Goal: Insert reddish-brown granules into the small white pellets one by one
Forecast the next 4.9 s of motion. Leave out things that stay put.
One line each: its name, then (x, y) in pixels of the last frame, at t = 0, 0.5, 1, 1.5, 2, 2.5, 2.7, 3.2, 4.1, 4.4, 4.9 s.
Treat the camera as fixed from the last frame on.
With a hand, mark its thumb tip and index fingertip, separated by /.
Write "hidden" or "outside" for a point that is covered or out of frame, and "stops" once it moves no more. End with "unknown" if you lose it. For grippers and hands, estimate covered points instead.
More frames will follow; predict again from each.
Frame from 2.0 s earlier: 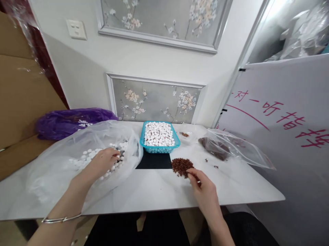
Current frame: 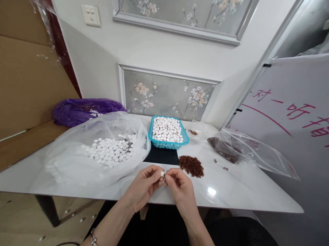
left hand: (162, 171)/(163, 175) (162, 171)/(163, 175) (162, 173)/(163, 177) (162, 172)/(161, 167) (165, 176)/(161, 168) (167, 178)/(162, 168) (167, 179)/(163, 167) (164, 175)/(162, 168) (166, 177)/(163, 169) (165, 177)/(163, 170) (169, 180)/(166, 174)
right hand: (167, 175)/(166, 178) (167, 177)/(166, 181) (166, 176)/(165, 182) (166, 177)/(161, 171) (166, 180)/(159, 174) (167, 182)/(160, 178) (166, 182)/(160, 183) (166, 181)/(159, 172) (167, 181)/(159, 177) (167, 181)/(159, 176) (167, 180)/(164, 185)

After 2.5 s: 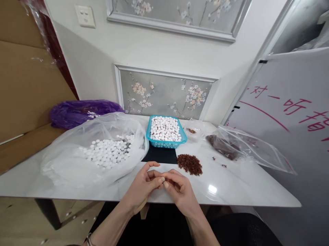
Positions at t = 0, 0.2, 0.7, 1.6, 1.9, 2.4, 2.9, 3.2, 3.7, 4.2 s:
small white pellet: (162, 178) (162, 177) (162, 177) (163, 179) (163, 179) (162, 178) (162, 176) (167, 183) (165, 184) (165, 176)
left hand: (164, 177)/(160, 167) (165, 178)/(161, 167) (161, 175)/(160, 168) (164, 177)/(161, 169) (162, 177)/(160, 170) (167, 179)/(164, 173) (161, 174)/(163, 175) (168, 190)/(169, 182) (167, 188)/(166, 185) (168, 178)/(168, 177)
right hand: (165, 182)/(157, 178) (164, 181)/(158, 183) (164, 180)/(156, 172) (164, 181)/(156, 176) (165, 181)/(157, 176) (165, 180)/(162, 184) (180, 174)/(175, 166) (195, 172)/(192, 169) (196, 172)/(193, 165) (196, 173)/(194, 165)

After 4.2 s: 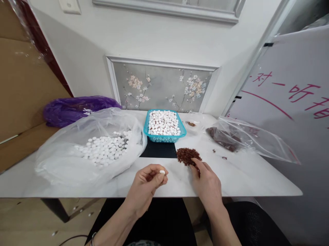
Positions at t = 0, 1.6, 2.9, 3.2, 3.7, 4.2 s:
right hand: (195, 167)/(193, 159) (194, 168)/(193, 166) (163, 173)/(160, 175) (165, 172)/(163, 177) stops

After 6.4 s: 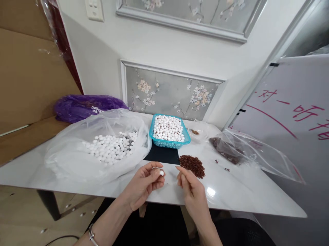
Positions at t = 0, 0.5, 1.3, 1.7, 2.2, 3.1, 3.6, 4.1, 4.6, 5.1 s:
small white pellet: hidden hidden hidden (152, 156) (161, 170) (158, 171) (158, 171) (159, 172) stops
left hand: (161, 170)/(162, 168) (175, 132)/(174, 130) (124, 148)/(127, 147) (154, 158)/(155, 155) (161, 169)/(163, 169) (157, 169)/(159, 170) (157, 170)/(160, 168) (158, 172)/(160, 169) (159, 174)/(162, 174) (159, 174)/(162, 170)
right hand: (183, 176)/(176, 169) (177, 181)/(169, 175) (176, 182)/(166, 174) (202, 176)/(198, 176) (202, 175)/(200, 175) (169, 178)/(165, 176) (167, 178)/(165, 177) (167, 176)/(167, 175) (165, 176)/(164, 179) (164, 177)/(163, 181)

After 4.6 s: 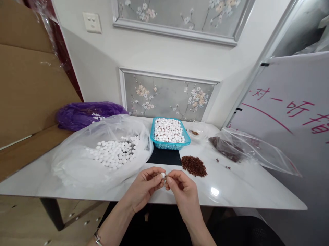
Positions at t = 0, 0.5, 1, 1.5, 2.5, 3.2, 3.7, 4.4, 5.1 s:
left hand: (163, 176)/(166, 175) (163, 176)/(166, 172) (163, 176)/(166, 172) (164, 177)/(167, 172) (166, 178)/(165, 167) (167, 178)/(167, 168) (173, 133)/(172, 129) (131, 157)/(136, 159) (165, 161)/(166, 156)
right hand: (168, 177)/(168, 180) (168, 178)/(167, 182) (168, 178)/(168, 184) (167, 177)/(170, 177) (168, 181)/(160, 175) (169, 181)/(161, 174) (181, 179)/(176, 173) (176, 183)/(169, 181) (206, 175)/(205, 171)

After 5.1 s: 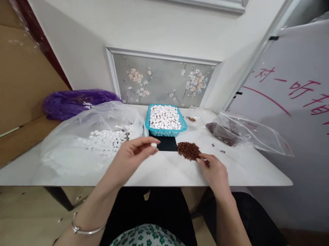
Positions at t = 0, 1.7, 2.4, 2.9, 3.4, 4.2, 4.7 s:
small white pellet: (154, 145) (162, 156) (160, 155) (159, 157) stops
reddish-brown granule: hidden hidden hidden (171, 159) (165, 158) (162, 159) hidden
left hand: (157, 148)/(158, 143) (162, 158)/(165, 155) (159, 156)/(162, 153) (160, 157)/(163, 154) (160, 158)/(162, 155) stops

